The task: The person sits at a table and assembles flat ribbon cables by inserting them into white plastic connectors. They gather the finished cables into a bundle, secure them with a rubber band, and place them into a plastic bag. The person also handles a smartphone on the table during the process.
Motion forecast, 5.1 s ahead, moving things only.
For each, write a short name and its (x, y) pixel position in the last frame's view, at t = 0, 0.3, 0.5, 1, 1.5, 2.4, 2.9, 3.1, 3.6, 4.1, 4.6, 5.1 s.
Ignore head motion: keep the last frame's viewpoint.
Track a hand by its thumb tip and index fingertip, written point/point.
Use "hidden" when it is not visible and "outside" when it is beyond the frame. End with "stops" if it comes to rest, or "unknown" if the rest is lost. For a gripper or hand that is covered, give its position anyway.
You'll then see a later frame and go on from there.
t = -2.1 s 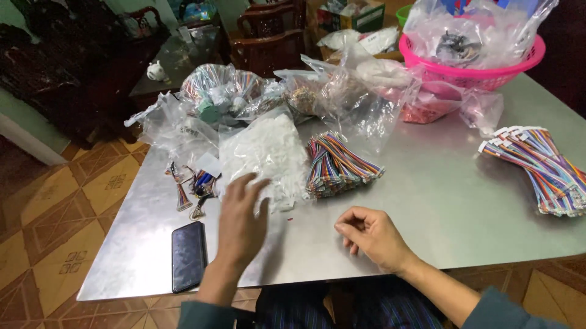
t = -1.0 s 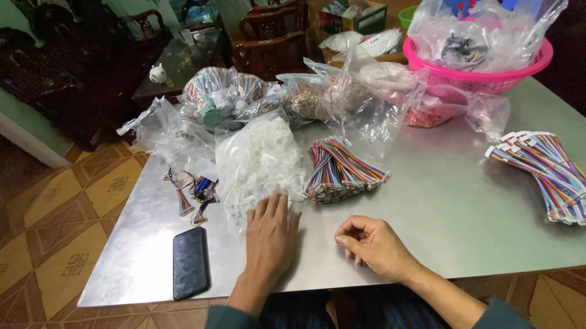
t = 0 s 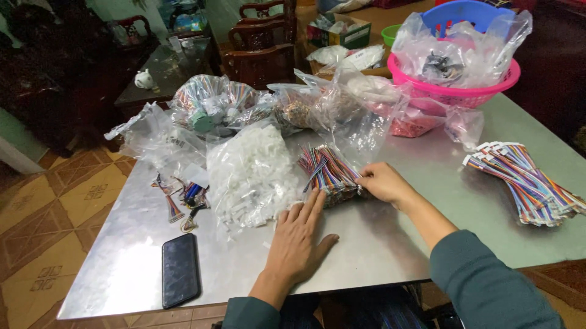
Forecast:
multicolored ribbon cable: (344, 170) (343, 163) (349, 157) (351, 175) (367, 176) (357, 185) (347, 160) (351, 167) (346, 150) (358, 232) (325, 227) (333, 226)
left hand: (337, 237)/(324, 192) (339, 235)/(332, 193) (327, 219)/(311, 193) (307, 197)/(309, 193) (367, 218)/(351, 180) (325, 247)/(310, 222) (323, 245)/(322, 238) (323, 244)/(322, 242) (325, 246)/(325, 246) (335, 268)/(333, 266) (329, 256)/(329, 260) (333, 258)/(334, 265)
right hand: (355, 179)/(363, 186) (351, 172)/(356, 181) (359, 164)/(364, 178) (359, 189)/(363, 191) (376, 181)/(373, 190) (355, 216)/(357, 213) (362, 186)/(361, 177) (360, 168)/(362, 168) (363, 185)/(350, 177) (348, 240)/(351, 244) (352, 233)/(344, 241) (335, 256)/(337, 260)

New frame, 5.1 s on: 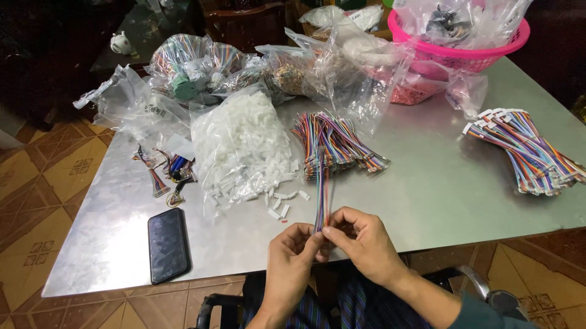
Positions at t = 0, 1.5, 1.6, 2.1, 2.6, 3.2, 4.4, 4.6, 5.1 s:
multicolored ribbon cable: (322, 199) (342, 221) (345, 221) (355, 236) (352, 251) (345, 261) (354, 267) (346, 236) (370, 238)
left hand: (322, 232)/(323, 239) (331, 255)/(328, 262) (334, 259)/(334, 266) (335, 269)/(332, 263) (356, 253)/(346, 244) (333, 227)/(327, 233) (325, 227)/(321, 236) (320, 223)/(315, 236) (290, 215)/(276, 212)
right hand: (324, 230)/(326, 233) (326, 226)/(337, 231) (331, 221)/(338, 225) (347, 205)/(348, 210) (336, 219)/(338, 224) (327, 238)/(334, 248) (326, 241)/(340, 248) (325, 235)/(328, 243) (341, 214)/(345, 220)

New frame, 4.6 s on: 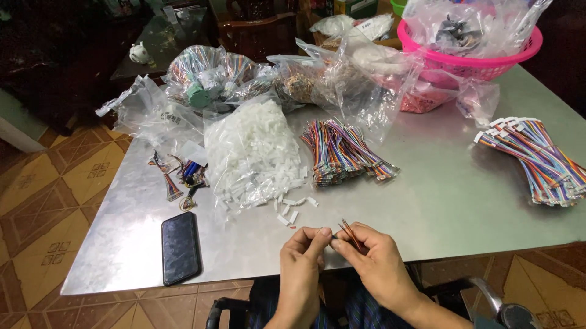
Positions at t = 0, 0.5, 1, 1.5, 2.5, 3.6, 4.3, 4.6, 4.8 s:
multicolored ribbon cable: (354, 243) (379, 246) (374, 245) (375, 242) (347, 220) (344, 221) (348, 221) stops
small white plastic connector: hidden hidden hidden (293, 225) (315, 215) (317, 218) (322, 220) stops
left hand: (329, 230)/(323, 242) (299, 221)/(286, 218) (308, 208)/(314, 192) (310, 216)/(306, 209) (312, 213)/(317, 202) (314, 214)/(321, 205) (319, 218)/(324, 208) (324, 226)/(326, 211) (323, 226)/(326, 211)
right hand: (334, 242)/(337, 250) (350, 221)/(354, 228) (345, 221)/(351, 231) (346, 221)/(356, 231) (331, 221)/(335, 231) (328, 223)/(332, 232) (334, 224)/(345, 236) (340, 224)/(345, 234) (335, 227)/(338, 236)

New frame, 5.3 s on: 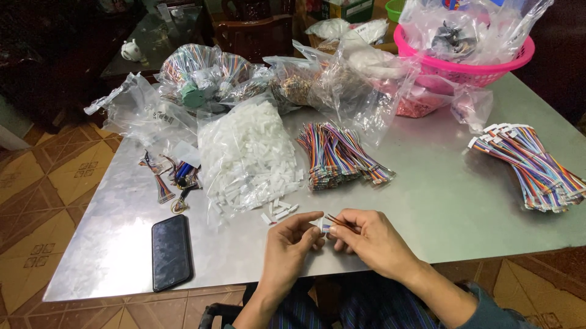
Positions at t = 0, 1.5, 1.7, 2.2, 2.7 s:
multicolored ribbon cable: (343, 225) (329, 227) (327, 227) (334, 228) (347, 257)
left hand: (319, 229)/(323, 215) (314, 221)/(316, 236) (314, 222)/(316, 237) (312, 218)/(312, 238) (313, 220)/(311, 236)
right hand: (330, 228)/(333, 242) (323, 230)/(323, 240) (322, 231)/(321, 240) (323, 229)/(325, 239) (321, 228)/(320, 238)

